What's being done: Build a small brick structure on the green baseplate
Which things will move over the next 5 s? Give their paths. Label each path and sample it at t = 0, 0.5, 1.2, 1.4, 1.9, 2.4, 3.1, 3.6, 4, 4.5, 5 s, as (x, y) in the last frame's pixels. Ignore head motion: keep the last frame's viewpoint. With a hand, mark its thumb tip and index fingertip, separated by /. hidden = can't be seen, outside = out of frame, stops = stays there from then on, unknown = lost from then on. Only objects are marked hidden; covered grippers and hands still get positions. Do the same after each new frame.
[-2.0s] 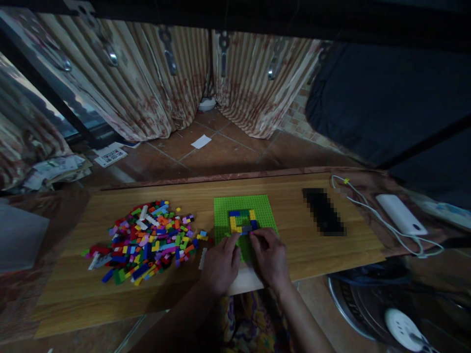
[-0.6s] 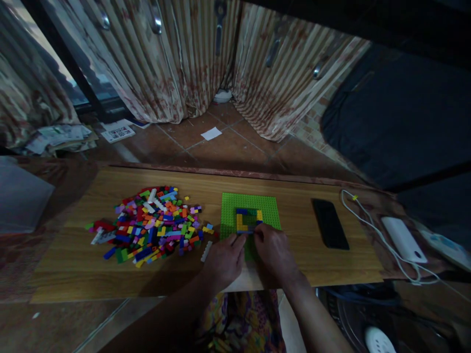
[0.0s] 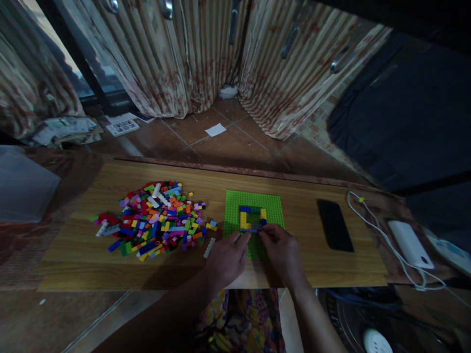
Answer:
left hand: (245, 247)/(250, 236) (245, 247)/(250, 235) (245, 247)/(249, 239) (243, 245)/(248, 236) (249, 250)/(249, 230) (207, 271)/(211, 257) (202, 256)/(205, 255) (238, 258)/(242, 246) (252, 247)/(259, 233) stops
right hand: (262, 231)/(261, 230) (260, 229)/(262, 232) (258, 228)/(261, 234) (275, 226)/(273, 231) (277, 239)/(272, 240) (228, 244)/(222, 240) (250, 248)/(247, 245) (267, 237)/(262, 234) (268, 235)/(264, 233) (268, 238)/(265, 236) (266, 234)/(264, 233)

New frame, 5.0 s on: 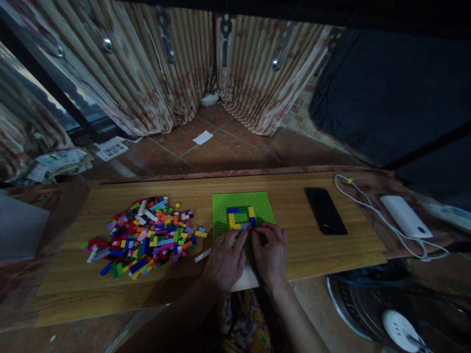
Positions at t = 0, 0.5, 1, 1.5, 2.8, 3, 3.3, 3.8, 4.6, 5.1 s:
small light blue brick: hidden hidden hidden hidden (200, 234) (200, 234) (198, 233) (199, 258) hidden hidden
left hand: (242, 250)/(247, 234) (243, 251)/(248, 234) (242, 251)/(249, 232) (244, 249)/(250, 233) (190, 283)/(197, 266) (186, 286)/(194, 269) (185, 286)/(193, 271) (188, 264)/(205, 254) (182, 243)/(189, 241) (150, 280)/(159, 278)
right hand: (256, 233)/(254, 232) (255, 232)/(251, 232) (256, 231)/(252, 232) (255, 230)/(251, 234) (215, 251)/(210, 246) (206, 241)/(204, 236) (199, 234)/(200, 232) (201, 266)/(199, 257) (225, 250)/(223, 243) (199, 241)/(195, 238)

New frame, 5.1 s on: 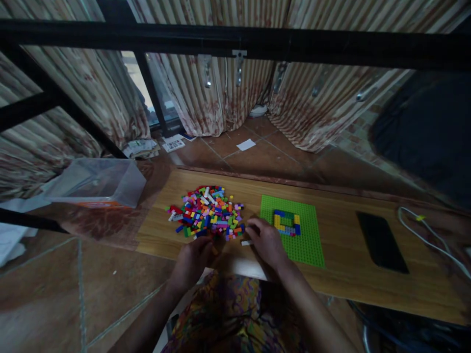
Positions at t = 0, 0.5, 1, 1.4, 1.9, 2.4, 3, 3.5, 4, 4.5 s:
small white brick: hidden hidden hidden hidden hidden hidden (233, 224) (236, 234) (242, 231) (240, 234)
left hand: (212, 244)/(215, 246) (211, 243)/(214, 238) (209, 246)/(213, 240) (208, 247)/(212, 240) (212, 246)/(216, 241) (222, 238)/(223, 233) (225, 233)/(228, 233) (234, 243)/(233, 251) (234, 237)/(232, 246) (233, 239)/(231, 239)
right hand: (249, 228)/(245, 224) (227, 243)/(225, 242) (234, 238)/(231, 235) (236, 233)/(234, 230) (231, 238)/(230, 234) (234, 236)/(231, 233) (237, 243)/(234, 239) (232, 235)/(230, 238) (237, 228)/(235, 239) (232, 232)/(231, 237)

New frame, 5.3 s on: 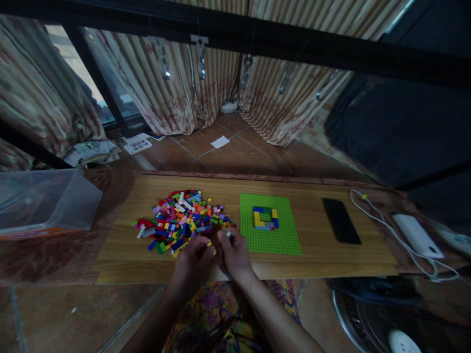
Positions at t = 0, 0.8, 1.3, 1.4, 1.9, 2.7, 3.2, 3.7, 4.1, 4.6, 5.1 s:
long yellow brick: (209, 244) hidden hidden hidden hidden (252, 243) (280, 231) (275, 230) stops
small magenta brick: hidden hidden hidden hidden (208, 224) (289, 248) (294, 250) (278, 252) (262, 249) hidden hidden
left hand: (214, 249)/(212, 249) (211, 249)/(210, 244) (213, 249)/(213, 242) (214, 248)/(214, 243) (213, 248)/(213, 243) (251, 246)/(249, 242) (275, 233)/(277, 231) (268, 232)/(268, 232) (251, 232)/(254, 231) (222, 248)/(224, 244) (238, 246)/(242, 240)

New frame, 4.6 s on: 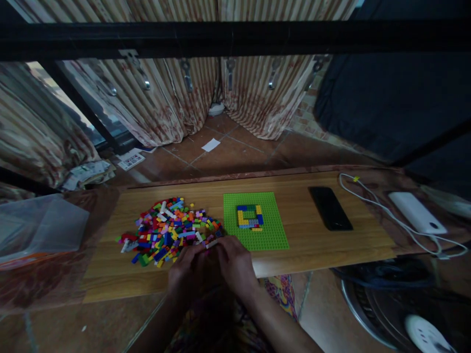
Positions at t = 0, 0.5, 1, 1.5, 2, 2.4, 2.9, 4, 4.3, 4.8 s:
left hand: (202, 254)/(205, 249) (219, 250)/(223, 243) (237, 246)/(243, 234) (249, 238)/(254, 230) (250, 239)/(255, 227) (249, 239)/(255, 227) (244, 262)/(250, 251) (194, 264)/(200, 257) (195, 264)/(200, 257) (191, 255)/(194, 250)
right hand: (224, 247)/(216, 244) (254, 231)/(258, 223) (264, 231)/(261, 225) (261, 227)/(258, 228) (265, 228)/(264, 229) (269, 229)/(265, 226) (262, 233)/(260, 229) (202, 240)/(200, 241) (200, 241)/(196, 241) (196, 257)/(186, 257)

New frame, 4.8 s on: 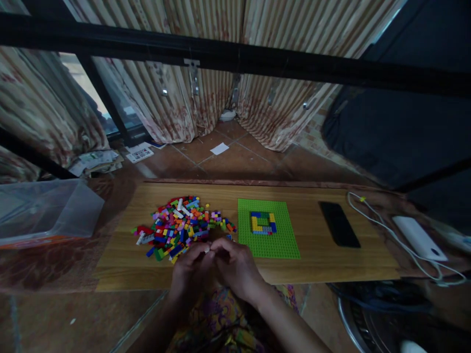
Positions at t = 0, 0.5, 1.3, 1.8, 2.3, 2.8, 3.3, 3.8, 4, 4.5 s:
left hand: (212, 253)/(213, 248) (222, 239)/(224, 238) (264, 246)/(269, 237) (268, 245)/(273, 232) (272, 249)/(275, 236) (243, 268)/(251, 252) (180, 268)/(185, 267) (178, 271)/(187, 263) stops
right hand: (217, 256)/(209, 254) (286, 237)/(284, 235) (281, 234)/(275, 225) (279, 233)/(274, 228) (278, 235)/(275, 234) (246, 252)/(244, 250) (207, 230)/(203, 233) (190, 228)/(188, 227) (191, 230)/(188, 228) (190, 234)/(188, 235)

